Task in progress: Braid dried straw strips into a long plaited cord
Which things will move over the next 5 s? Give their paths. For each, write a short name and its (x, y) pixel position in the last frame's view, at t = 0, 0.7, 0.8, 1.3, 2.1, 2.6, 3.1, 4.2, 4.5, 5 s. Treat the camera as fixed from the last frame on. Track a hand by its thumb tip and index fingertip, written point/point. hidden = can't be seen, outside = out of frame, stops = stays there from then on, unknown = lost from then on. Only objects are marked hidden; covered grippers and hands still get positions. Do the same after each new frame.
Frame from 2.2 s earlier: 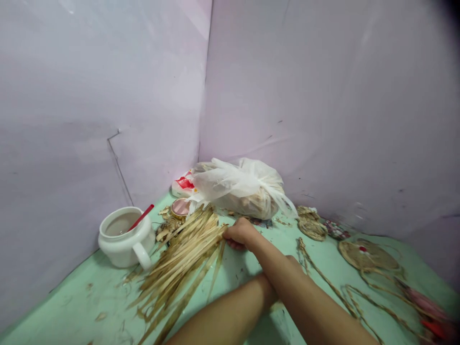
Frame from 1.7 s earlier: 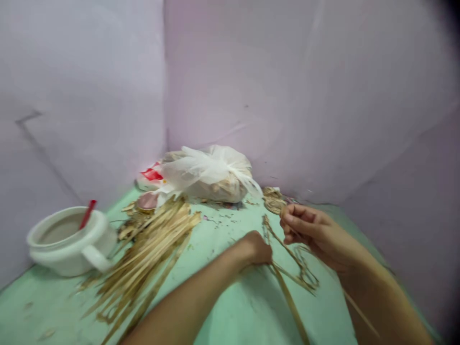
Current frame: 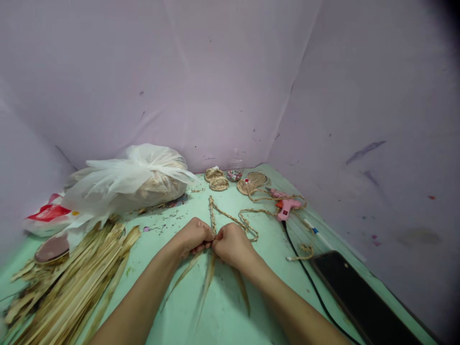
dried straw strip: (239, 278) (237, 267) (239, 269) hidden hidden hidden hidden hidden hidden hidden
left hand: (213, 240)/(210, 244) (214, 238)/(209, 242) (213, 239)/(209, 242) (207, 243)/(210, 247) (206, 226)/(206, 230) (215, 242)/(216, 247) (215, 244)/(213, 244) (215, 248)/(214, 249) (214, 249)/(212, 251) (213, 246)/(210, 253)
right hand: (215, 244)/(215, 250) (223, 235)/(221, 235) (217, 238)/(214, 238) (217, 239)/(216, 242) (218, 238)/(219, 240) (217, 240)/(216, 240) (226, 241)/(225, 242) (220, 241)/(216, 238) (220, 240)/(220, 244) (220, 244)/(217, 246)

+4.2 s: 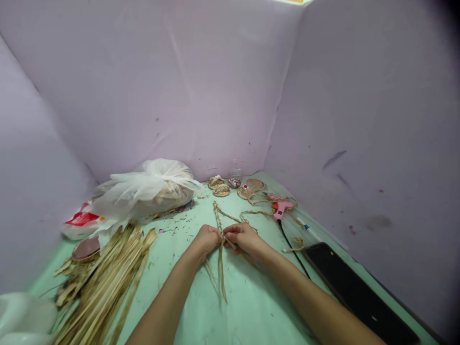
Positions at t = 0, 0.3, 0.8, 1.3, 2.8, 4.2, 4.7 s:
right hand: (225, 236)/(222, 234) (225, 237)/(225, 240) (226, 240)/(223, 242) (225, 238)/(225, 240) (231, 253)/(229, 256) (221, 239)/(221, 241) (222, 239)/(222, 239)

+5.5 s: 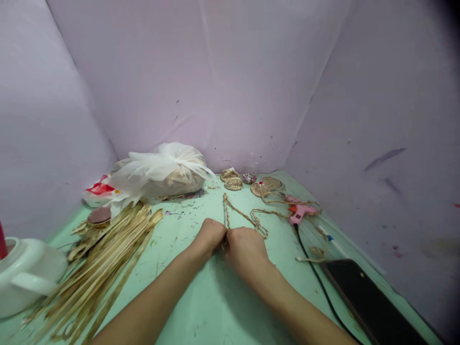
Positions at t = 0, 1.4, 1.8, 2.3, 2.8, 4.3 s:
left hand: (225, 237)/(223, 235) (233, 254)/(233, 255) (229, 233)/(231, 235) (222, 240)/(223, 242) (224, 241)/(222, 240) unknown
right hand: (229, 245)/(229, 245) (229, 236)/(228, 234) (229, 234)/(229, 232) (235, 238)/(232, 238) (230, 256)/(226, 253) (224, 238)/(225, 239)

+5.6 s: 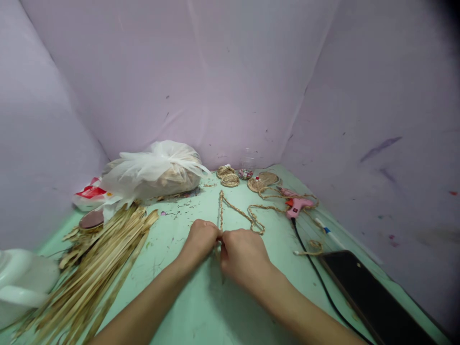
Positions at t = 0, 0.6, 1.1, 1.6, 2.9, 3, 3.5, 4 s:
left hand: (217, 238)/(218, 242) (220, 241)/(219, 243) (216, 243)/(217, 248) (231, 257)/(230, 262) (221, 244)/(215, 241) (221, 246)/(218, 243) (220, 242)/(220, 243) (219, 249)/(219, 253)
right hand: (225, 254)/(224, 251) (226, 236)/(221, 233) (225, 239)/(226, 240) (225, 241)/(226, 242) (228, 255)/(225, 256) (227, 259)/(224, 261) (223, 240)/(221, 241) (226, 240)/(226, 238)

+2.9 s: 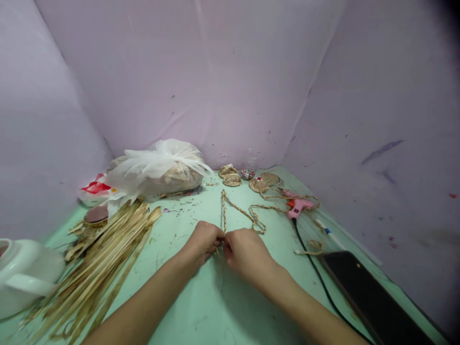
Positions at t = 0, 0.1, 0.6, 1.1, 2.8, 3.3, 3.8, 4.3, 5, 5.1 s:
left hand: (223, 240)/(217, 238) (223, 242)/(220, 239) (222, 238)/(222, 239) (221, 245)/(221, 249) (224, 243)/(221, 244) (224, 242)/(224, 245) (218, 247)/(219, 252) (228, 253)/(227, 261) (221, 244)/(219, 249) (220, 245)/(220, 249)
right hand: (229, 252)/(226, 252) (229, 255)/(226, 258) (225, 237)/(223, 238) (227, 237)/(228, 235) (234, 261)/(229, 256) (227, 240)/(227, 244) (224, 240)/(227, 242) (225, 241)/(227, 242) (230, 242)/(227, 245) (233, 243)/(230, 246)

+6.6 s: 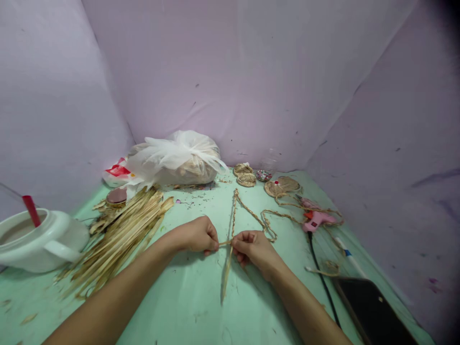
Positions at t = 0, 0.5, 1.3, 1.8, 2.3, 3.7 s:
dried straw strip: hidden hidden (168, 268) (190, 275) (200, 288) (189, 268)
left hand: (213, 248)/(212, 254) (131, 203)/(131, 206) (200, 236)/(194, 243) (227, 245)/(221, 253) (230, 248)/(229, 253) (163, 247)/(161, 254)

